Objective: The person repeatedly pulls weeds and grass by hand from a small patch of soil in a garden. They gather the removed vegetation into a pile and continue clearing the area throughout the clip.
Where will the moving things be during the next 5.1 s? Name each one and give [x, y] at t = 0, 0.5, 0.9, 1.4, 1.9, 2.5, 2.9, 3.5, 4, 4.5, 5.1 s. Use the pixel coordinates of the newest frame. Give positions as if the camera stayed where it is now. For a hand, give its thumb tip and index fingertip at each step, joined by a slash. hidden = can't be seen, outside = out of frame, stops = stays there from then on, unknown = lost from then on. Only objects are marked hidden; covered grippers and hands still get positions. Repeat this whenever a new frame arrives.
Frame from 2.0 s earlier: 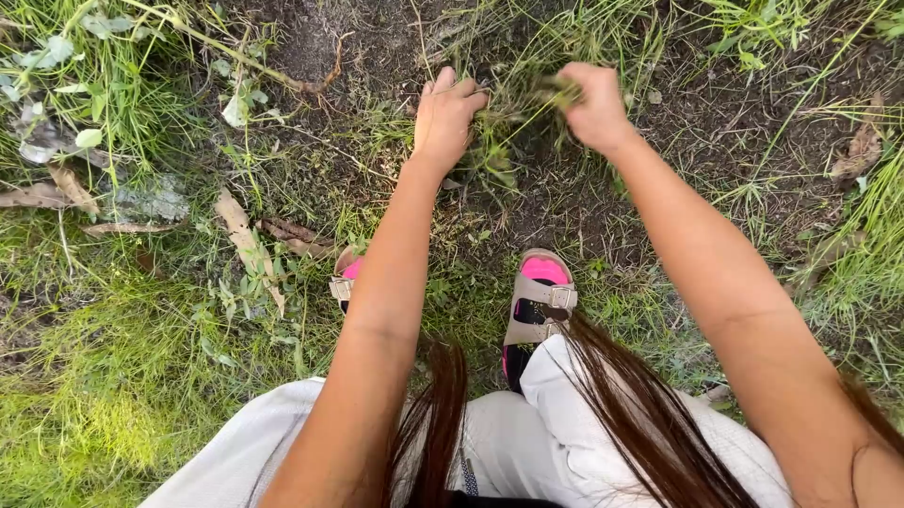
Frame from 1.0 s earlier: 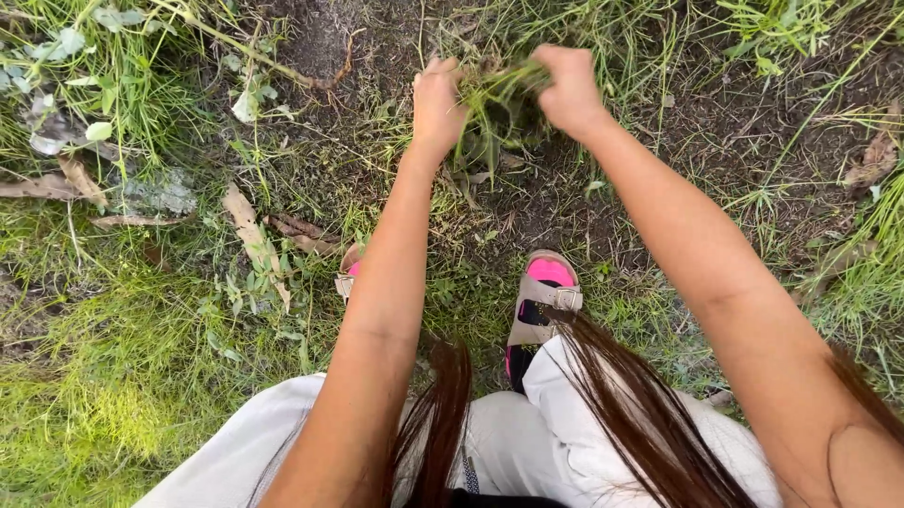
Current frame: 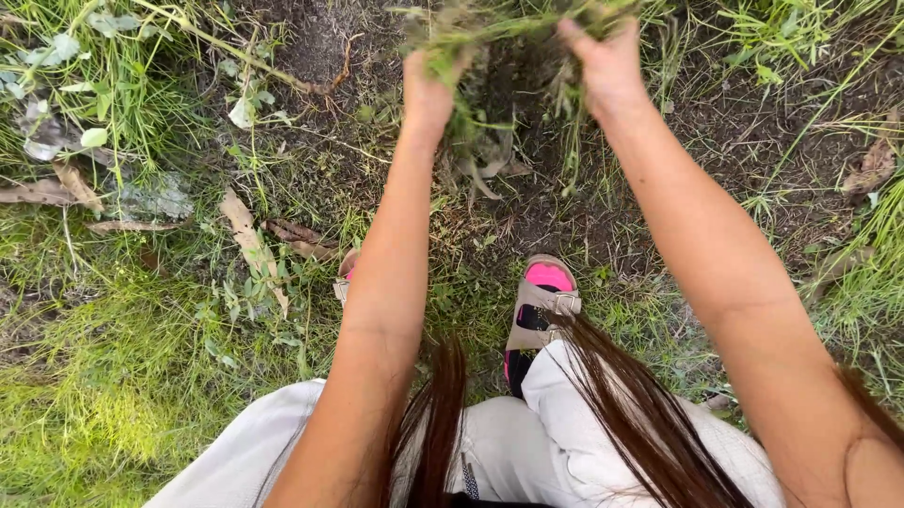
clump of grass with soil-covered roots: [494, 35] [493, 103] [519, 109] [367, 79] [484, 99] [380, 37] [483, 49] [431, 45] outside outside outside
left hand: [476, 46]/[470, 70] [456, 105]/[477, 86] [485, 160]/[486, 127] [330, 68]/[358, 40] [466, 110]/[488, 91] [388, 33]/[359, 35] [451, 63]/[459, 44] [414, 49]/[416, 45] [425, 21]/outside [424, 38]/outside outside
right hand: [557, 20]/[575, 2] [556, 104]/[516, 101] [557, 65]/[543, 58] [520, 96]/[503, 86] [594, 73]/[580, 61] [527, 52]/[510, 53] [551, 62]/[517, 35] [518, 73]/[482, 55] outside outside/[498, 11] [612, 88]/[584, 85]

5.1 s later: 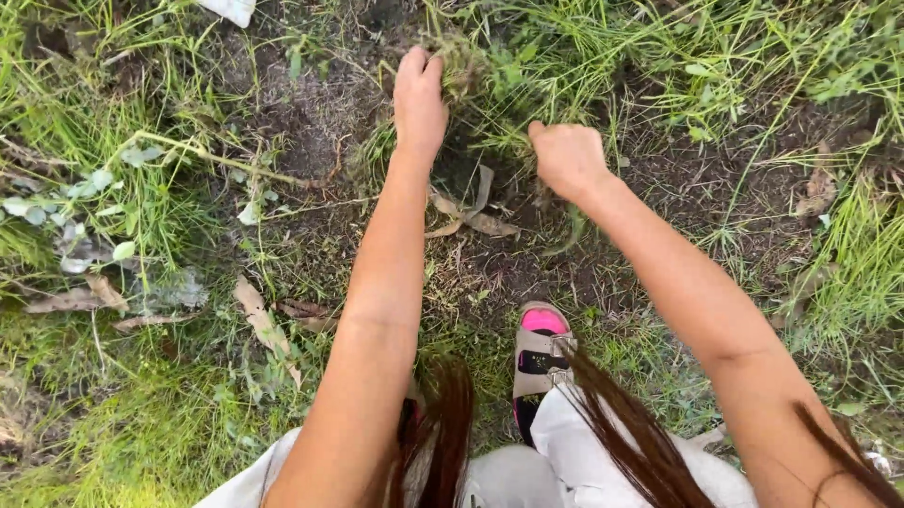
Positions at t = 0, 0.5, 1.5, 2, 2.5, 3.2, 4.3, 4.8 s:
clump of grass with soil-covered roots: [459, 73] [449, 47] [479, 116] [502, 131] [514, 134] [488, 103] [389, 67] [113, 109]
left hand: [426, 92]/[438, 66] [434, 92]/[438, 51] [496, 157]/[495, 137] [513, 166]/[492, 152] [525, 170]/[507, 162] [506, 120]/[507, 145] [341, 126]/[303, 61] [193, 135]/[181, 131]
right hand: [566, 151]/[542, 150] [555, 155]/[529, 153] [523, 120]/[526, 127] [556, 146]/[552, 161] [573, 189]/[561, 200] [567, 199]/[563, 189] [383, 135]/[342, 81] [386, 231]/[371, 221]

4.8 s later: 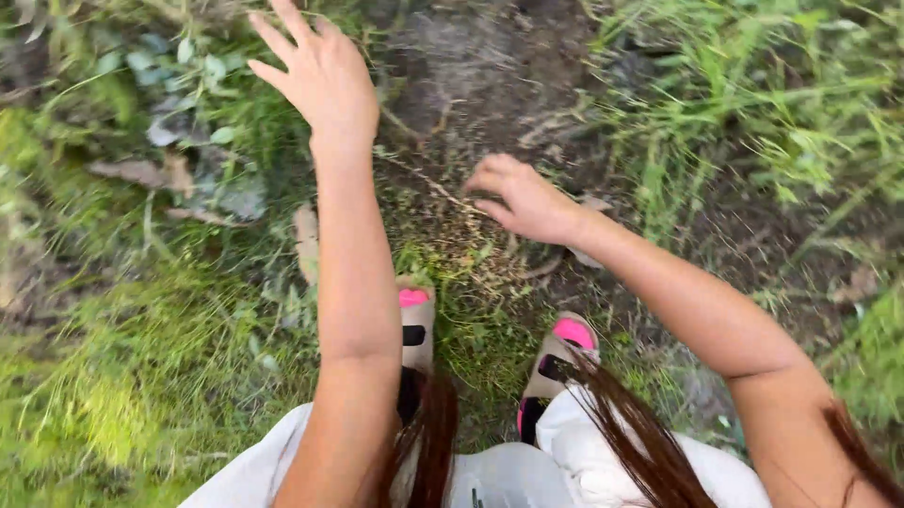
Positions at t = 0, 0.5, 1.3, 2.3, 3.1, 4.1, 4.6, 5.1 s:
tuft of long green grass: hidden [689, 111] [689, 111] [659, 137] [674, 158] [614, 91] [635, 75] [635, 61]
left hand: [327, 54]/[319, 46] [584, 90]/[584, 54] [590, 91]/[577, 29] [591, 161]/[593, 156] [612, 180]/[623, 181] [548, 110]/[546, 137] [541, 92]/[538, 105] [548, 81]/[541, 93]
right hand: [479, 200]/[467, 187] [623, 172]/[612, 164] [633, 183]/[619, 181] [652, 178]/[637, 180] [624, 223]/[622, 213] [611, 155]/[631, 85] [683, 95]/[678, 94] [679, 86]/[674, 86]

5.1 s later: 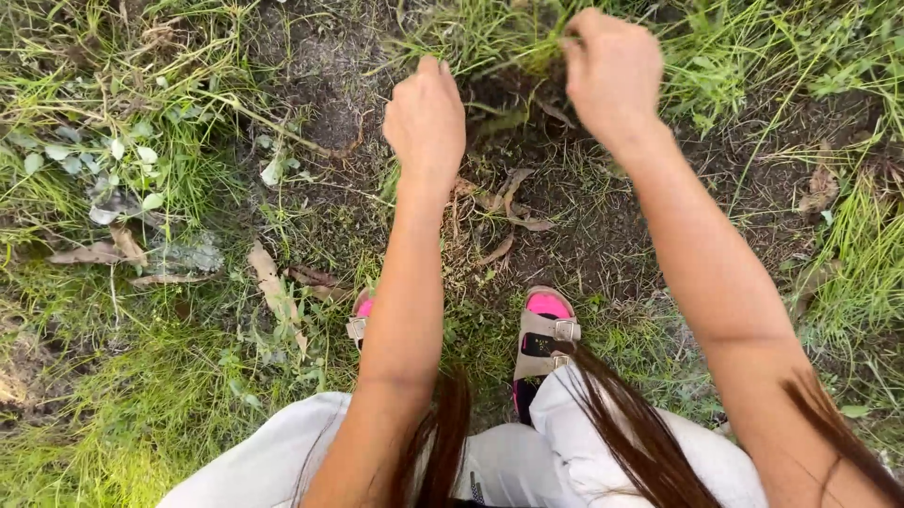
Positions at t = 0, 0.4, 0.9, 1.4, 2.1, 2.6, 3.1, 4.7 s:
tuft of long green grass: [501, 40] [501, 32] [496, 82] [498, 25] [502, 23] [476, 107] [479, 44] [479, 63]
left hand: [441, 77]/[440, 90] [434, 65]/[434, 76] [446, 93]/[446, 84] [434, 57]/[418, 26] [424, 25]/[421, 36] [452, 119]/[442, 133] [427, 60]/[410, 64] [440, 100]/[435, 101]
right hand: [568, 48]/[563, 50] [577, 21]/[571, 12] [543, 76]/[540, 87] outside/[573, 6] unknown

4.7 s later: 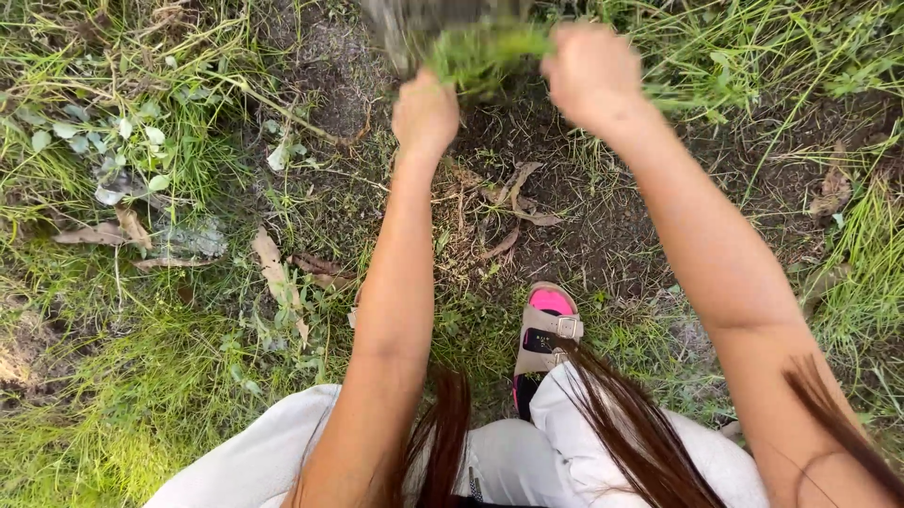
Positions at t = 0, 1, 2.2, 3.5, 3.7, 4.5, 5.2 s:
small bunch of dry stems and weeds: hidden hidden [605, 125] [534, 158] [467, 120] [429, 83] [463, 94]
right hand: [559, 61]/[562, 72] [479, 198]/[470, 185] [656, 141]/[634, 135] [558, 171]/[546, 174] [586, 135]/[620, 127] [590, 150]/[610, 167] [654, 146]/[659, 150]

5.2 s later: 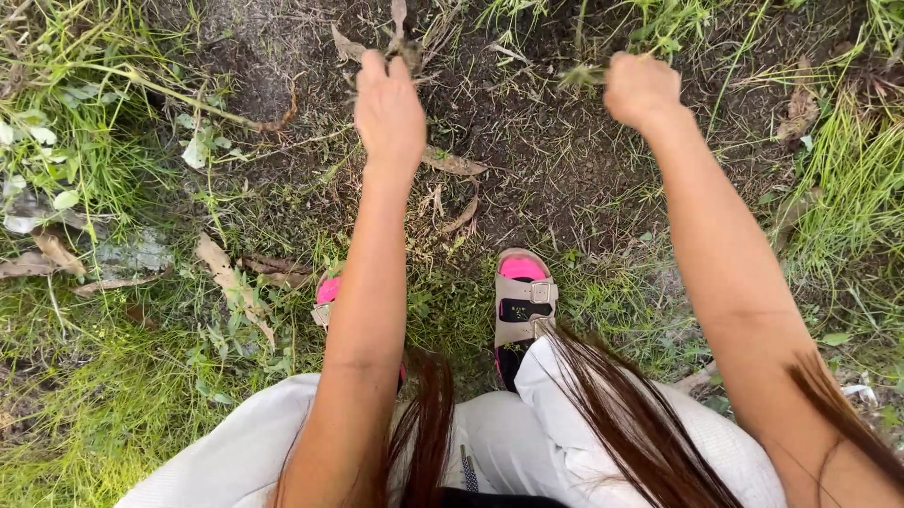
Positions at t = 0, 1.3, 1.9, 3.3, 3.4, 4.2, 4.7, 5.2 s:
small bunch of dry stems and weeds: [395, 59] [433, 7] [452, 10] outside outside outside [412, 32] outside
left hand: [401, 82]/[397, 71] [388, 27]/[384, 44] [423, 34]/outside outside outside [453, 1]/[463, 5] [375, 57]/[373, 65] outside
right hand: [611, 91]/[616, 95] [607, 63]/[584, 61] [536, 52]/[528, 60] [473, 97]/[478, 116] [479, 60]/[479, 78] outside [444, 59]/[452, 55] outside

